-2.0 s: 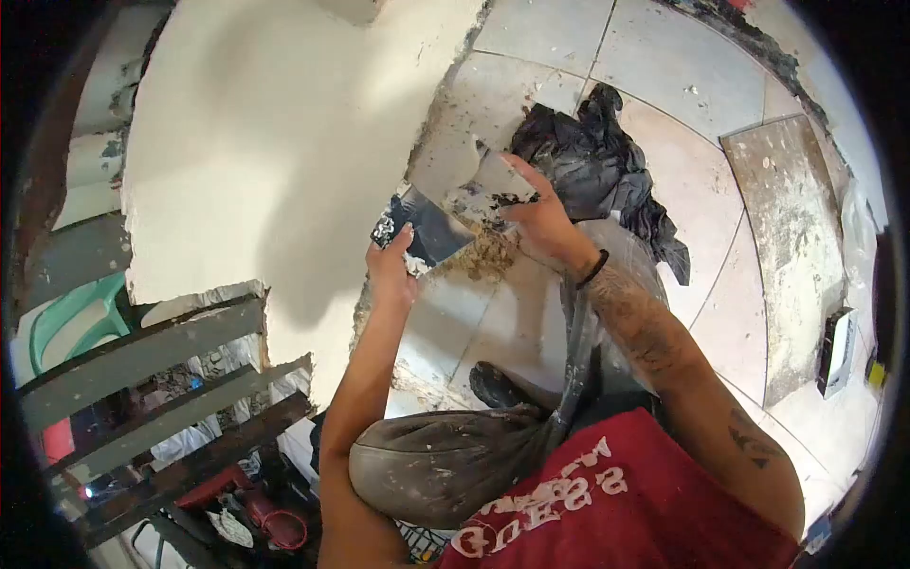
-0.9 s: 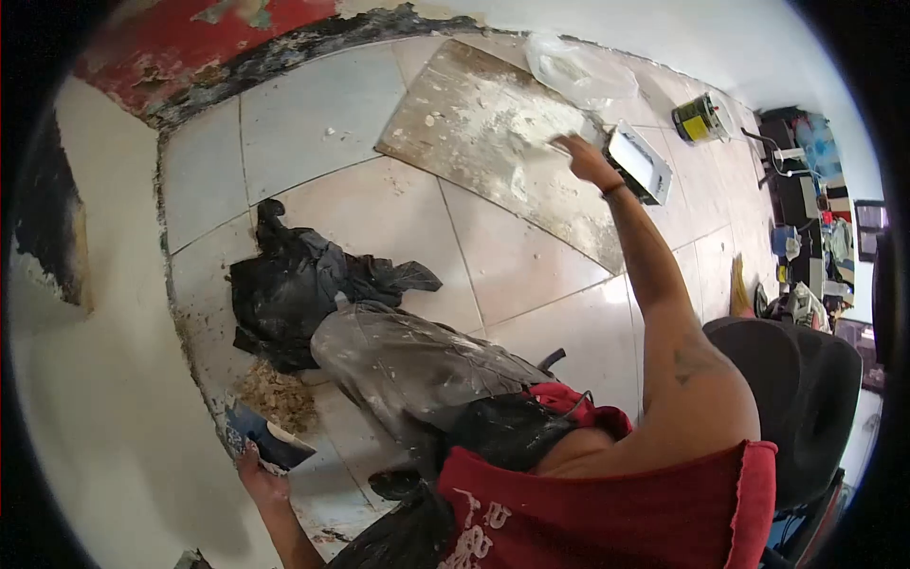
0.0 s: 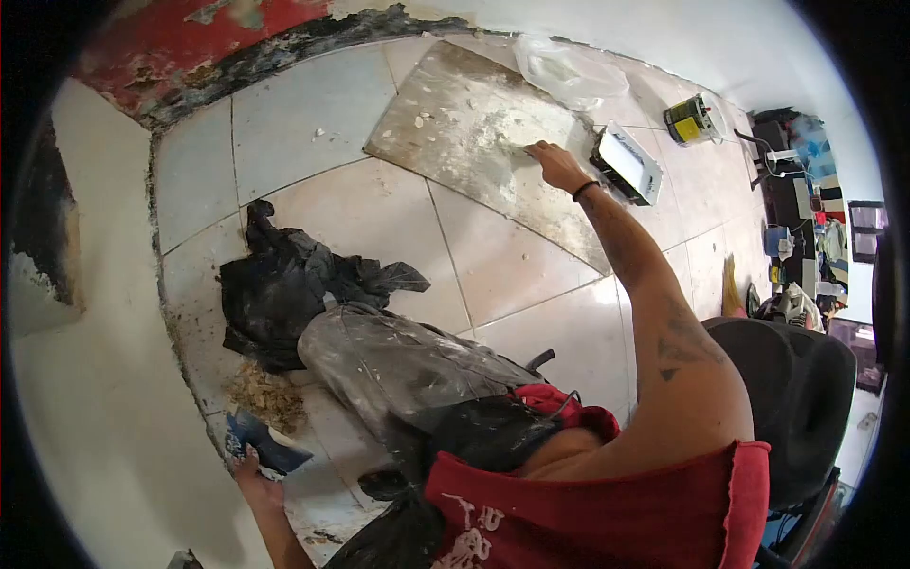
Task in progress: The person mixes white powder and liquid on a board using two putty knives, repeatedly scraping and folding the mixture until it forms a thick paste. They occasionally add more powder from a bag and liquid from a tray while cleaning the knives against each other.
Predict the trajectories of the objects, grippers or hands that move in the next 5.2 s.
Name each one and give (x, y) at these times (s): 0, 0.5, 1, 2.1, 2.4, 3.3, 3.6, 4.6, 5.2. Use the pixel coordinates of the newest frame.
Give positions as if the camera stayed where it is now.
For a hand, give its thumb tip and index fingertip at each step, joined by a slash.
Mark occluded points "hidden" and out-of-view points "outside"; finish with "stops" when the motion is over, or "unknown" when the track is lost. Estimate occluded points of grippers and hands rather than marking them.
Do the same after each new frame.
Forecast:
dark steel putty knife: (267, 442) (239, 433) (222, 301) (401, 83) (496, 160) (486, 146) (502, 141) (537, 146) (502, 209)
plaster-crusted steel putty knife: (526, 152) (550, 161) (551, 165) (551, 165) (551, 165) (549, 167) (555, 161) (566, 163) (573, 153)
left hand: (253, 452)/(241, 438) (222, 447)/(202, 422) (197, 302)/(191, 268) (388, 72)/(388, 71) (484, 153)/(479, 148) (480, 140)/(476, 138) (500, 134)/(494, 142) (532, 134)/(521, 145) (496, 203)/(489, 211)
right hand: (546, 161)/(528, 151) (558, 157)/(564, 152) (575, 193)/(579, 191) (569, 200)/(573, 194) (569, 200)/(576, 193) (556, 161)/(576, 170) (558, 158)/(563, 166) (573, 174)/(575, 169) (580, 157)/(577, 146)

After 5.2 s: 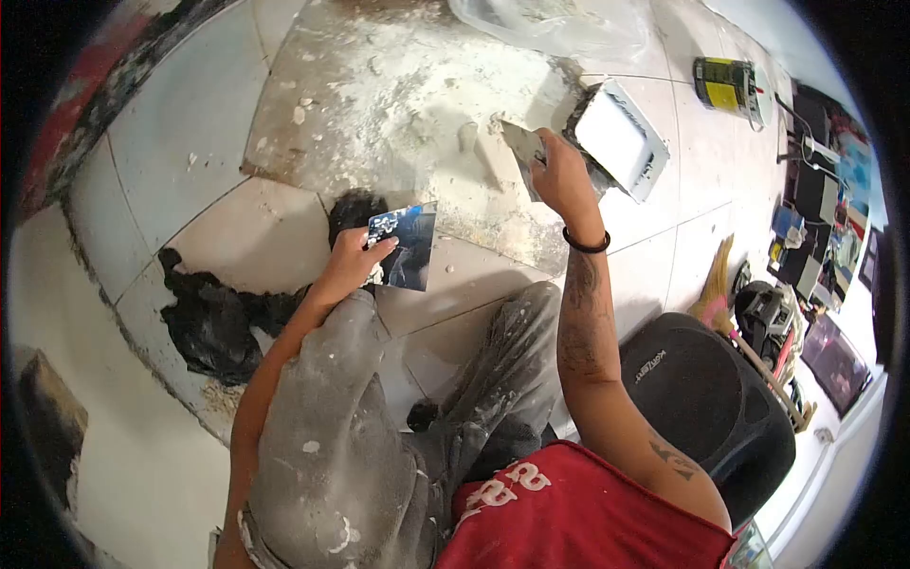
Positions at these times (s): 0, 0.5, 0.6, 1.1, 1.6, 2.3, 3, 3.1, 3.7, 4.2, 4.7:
dark steel putty knife: (405, 246) (364, 249) (364, 246) (361, 242) (362, 241) (268, 222) (267, 214) (280, 214) (296, 216) (248, 230) (253, 223)
plaster-crusted steel putty knife: (522, 155) (441, 224) (437, 221) (422, 171) (434, 139) (367, 191) (394, 135) (399, 121) (451, 134) (371, 122) (378, 114)
left hand: (394, 242)/(389, 247) (338, 248)/(344, 247) (337, 249)/(344, 245) (338, 246)/(341, 243) (338, 249)/(343, 241) (248, 235)/(252, 215) (247, 227)/(254, 208) (263, 225)/(269, 206) (273, 228)/(279, 207) (239, 245)/(242, 229) (242, 239)/(243, 221)
right hand: (534, 160)/(532, 140) (428, 250)/(423, 237) (421, 246)/(418, 234) (402, 180)/(403, 177) (432, 162)/(437, 146) (355, 208)/(355, 199) (378, 132)/(398, 114) (388, 132)/(412, 117) (455, 150)/(465, 135) (337, 109)/(343, 90) (376, 68)/(417, 57)

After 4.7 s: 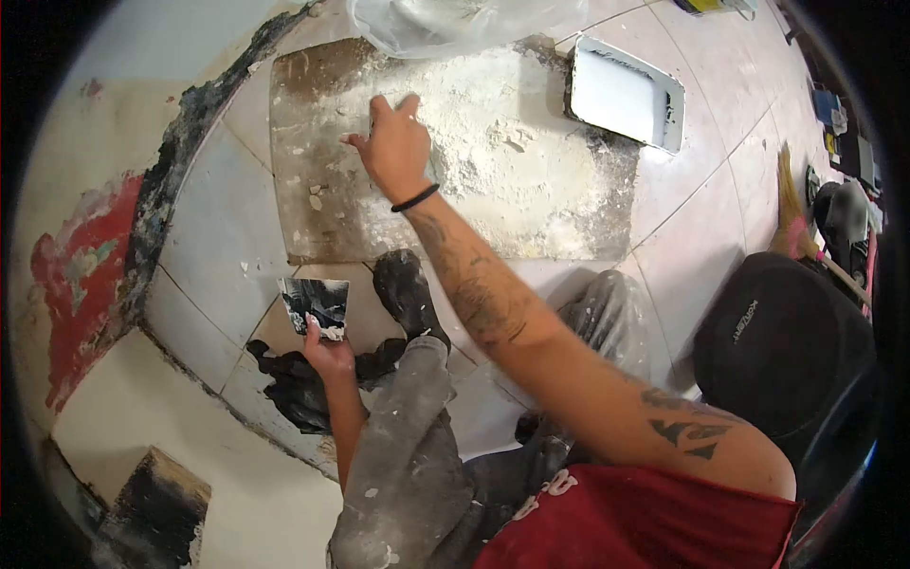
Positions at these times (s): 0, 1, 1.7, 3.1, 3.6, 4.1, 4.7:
dark steel putty knife: (316, 304) (324, 303) (332, 290) (431, 269) (433, 269) (429, 271) (402, 233)
plaster-crusted steel putty knife: (382, 174) (389, 154) (438, 168) (436, 133) (474, 80) (417, 112) (462, 144)
left hand: (309, 321)/(306, 305) (317, 322)/(311, 307) (322, 307)/(317, 292) (420, 280)/(422, 273) (421, 279)/(424, 274) (421, 280)/(424, 275) (402, 242)/(399, 245)
right hand: (350, 143)/(379, 116) (373, 139)/(357, 122) (469, 158)/(460, 158) (456, 129)/(431, 116) (483, 66)/(491, 36) (417, 105)/(394, 88) (500, 151)/(485, 141)

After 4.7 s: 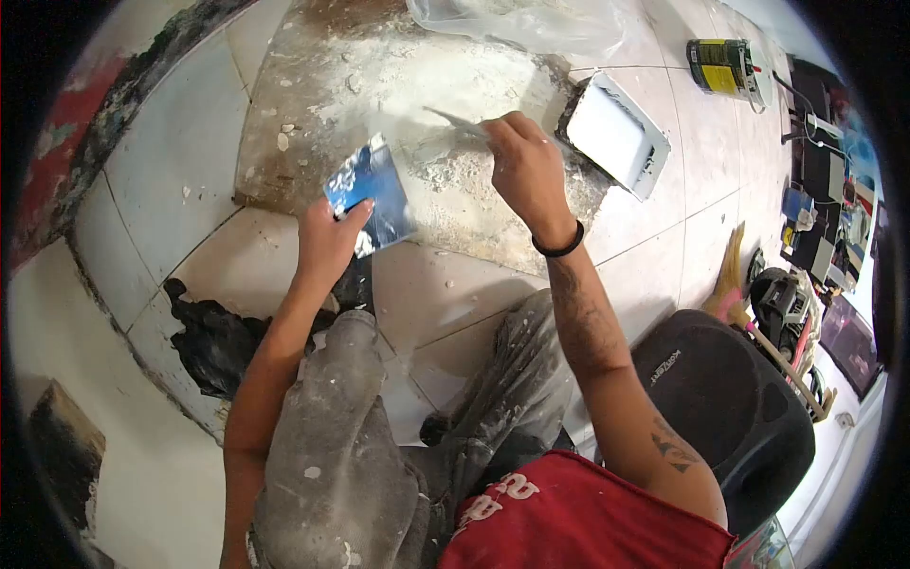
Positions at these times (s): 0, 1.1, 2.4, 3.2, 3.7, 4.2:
dark steel putty knife: (370, 195) (445, 142) (431, 282) stops
plaster-crusted steel putty knife: (462, 125) (513, 157) (491, 237) stops
white rectangular tray: (616, 135) (616, 135) (621, 135) (599, 145) (565, 145) (561, 171)
left hand: (368, 204)/(362, 208) (440, 138)/(427, 146) (419, 277)/(412, 282) stops
right hand: (498, 144)/(488, 130) (517, 171)/(540, 149) (627, 171)/(616, 170) (607, 192)/(598, 187) (591, 192)/(584, 188) (597, 211)/(590, 207)

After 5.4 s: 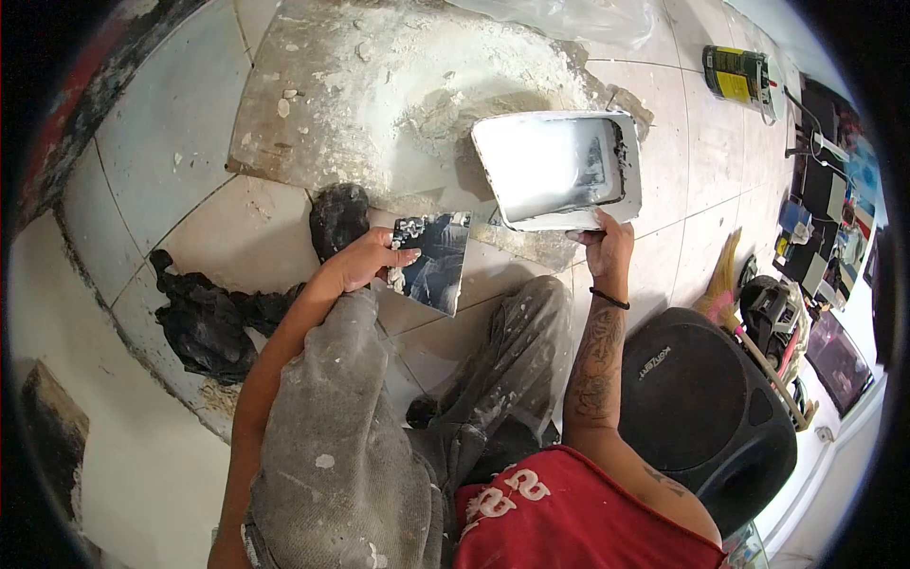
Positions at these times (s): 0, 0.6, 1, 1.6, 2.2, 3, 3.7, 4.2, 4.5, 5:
plaster-crusted steel putty knife: (498, 219) (498, 219) (498, 219) (498, 219) (498, 219) (498, 219) (545, 197) (562, 187) (502, 43) (464, 94)
white rectangular tray: (557, 171) (558, 173) (558, 175) (559, 176) (566, 175) (614, 136) (625, 121) stops
right hand: (598, 209)/(590, 208) (601, 212)/(593, 210) (601, 214)/(594, 210) (604, 214)/(594, 213) (607, 214)/(597, 215) (627, 183)/(620, 177) (552, 192)/(572, 208) (547, 187)/(569, 196) (514, 63)/(495, 42) (489, 117)/(475, 102)

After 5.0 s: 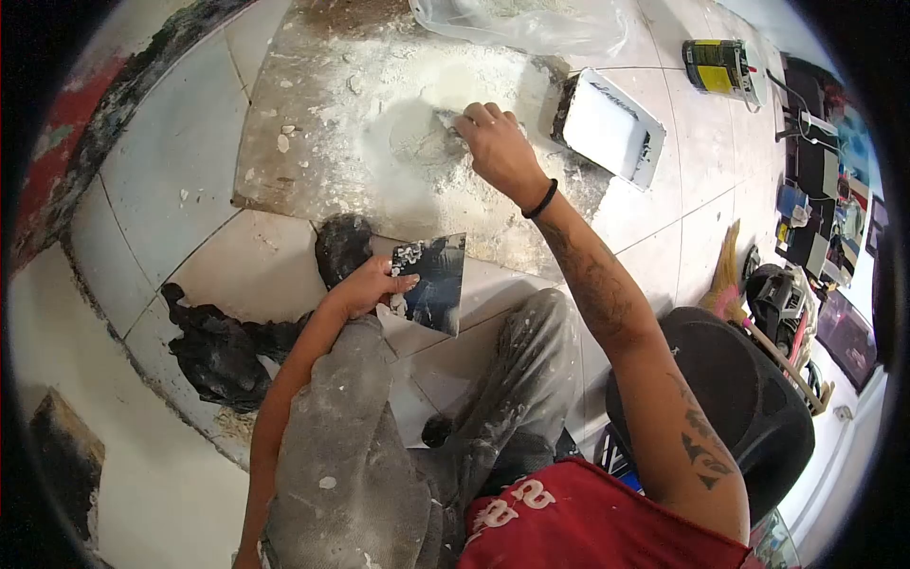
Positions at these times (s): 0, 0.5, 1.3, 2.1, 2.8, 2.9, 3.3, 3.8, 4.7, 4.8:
dark steel putty knife: (429, 283) (429, 281) (428, 284) (430, 306) stops
plaster-crusted steel putty knife: (451, 121) (398, 113) (417, 132) (406, 200) (444, 162) (420, 171) (463, 156) (458, 77) (520, 175) (518, 183)
left hand: (418, 275)/(414, 281) (417, 278)/(411, 283) (414, 284)/(406, 288) (411, 303)/(401, 305) stops
right hand: (479, 139)/(464, 126) (424, 114)/(410, 110) (419, 164)/(409, 161) (433, 196)/(433, 185) (456, 148)/(468, 128) (430, 164)/(444, 146) (469, 142)/(491, 147) (493, 84)/(476, 73) (541, 176)/(545, 171) (538, 188)/(542, 185)

